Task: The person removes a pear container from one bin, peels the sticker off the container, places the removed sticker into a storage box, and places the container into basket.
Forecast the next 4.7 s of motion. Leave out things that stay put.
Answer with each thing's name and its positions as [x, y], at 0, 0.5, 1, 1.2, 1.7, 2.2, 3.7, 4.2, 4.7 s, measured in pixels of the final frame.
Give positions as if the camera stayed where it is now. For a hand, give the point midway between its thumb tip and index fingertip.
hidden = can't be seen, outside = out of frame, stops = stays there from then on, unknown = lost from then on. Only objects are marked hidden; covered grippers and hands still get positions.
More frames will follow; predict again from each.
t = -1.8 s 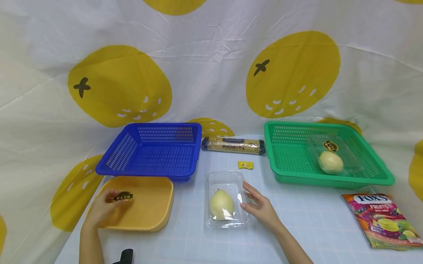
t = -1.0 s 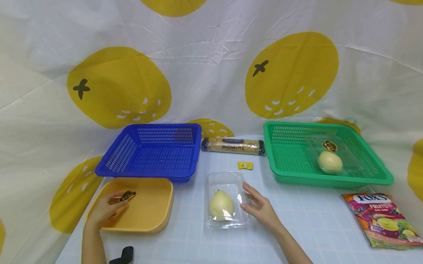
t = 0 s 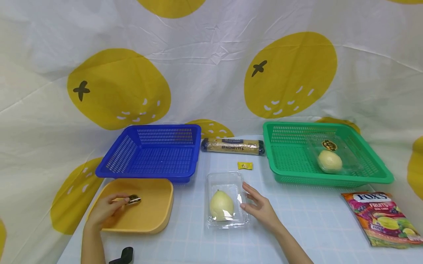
clear plastic container with pear: [226, 199] [226, 199] [226, 199] [226, 199] [226, 199] [226, 199] [226, 199] [225, 199] [216, 179]
left hand: [125, 200] [128, 202] [128, 202] [128, 202] [127, 199] [123, 194] [209, 199] [208, 200] [197, 183]
right hand: [242, 198] [242, 198] [242, 198] [242, 198] [242, 198] [242, 198] [244, 197] [243, 198] [234, 178]

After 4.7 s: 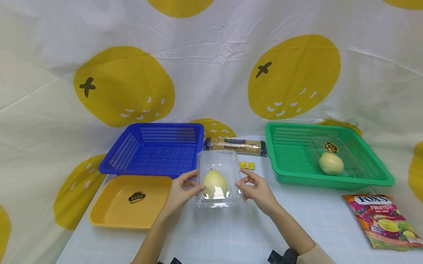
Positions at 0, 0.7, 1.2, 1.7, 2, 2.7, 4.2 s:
clear plastic container with pear: [219, 178] [196, 154] [177, 143] [166, 140] [160, 140] [153, 151] [150, 153]
left hand: [200, 181] [174, 156] [154, 145] [144, 141] [136, 142] [130, 150] [130, 143]
right hand: [237, 178] [213, 153] [194, 145] [181, 143] [174, 145] [163, 155] [172, 149]

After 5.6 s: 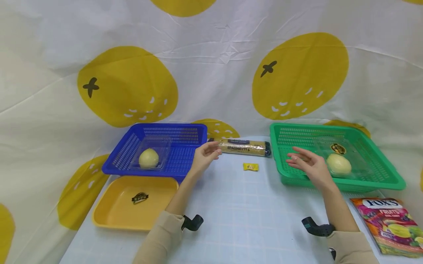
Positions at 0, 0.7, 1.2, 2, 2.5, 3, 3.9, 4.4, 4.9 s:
clear plastic container with pear: [341, 158] [341, 158] [341, 158] [338, 158] [311, 157] [306, 156] [307, 158] [311, 154] [315, 148]
left hand: [219, 147] [254, 148] [276, 147] [296, 154] [304, 155] [305, 155] [308, 158] [303, 156] [300, 154]
right hand: [294, 153] [339, 146] [352, 147] [359, 146] [337, 149] [326, 155] [327, 157] unknown

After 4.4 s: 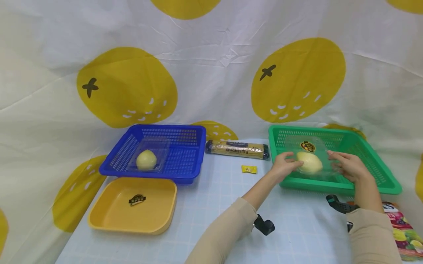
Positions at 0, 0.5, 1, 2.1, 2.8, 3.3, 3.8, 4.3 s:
clear plastic container with pear: [309, 156] [313, 150] [303, 157] [255, 173] [240, 184] [232, 192] [231, 194] [231, 195]
left hand: [301, 158] [298, 156] [282, 163] [230, 182] [215, 194] [208, 202] [209, 205] [211, 200]

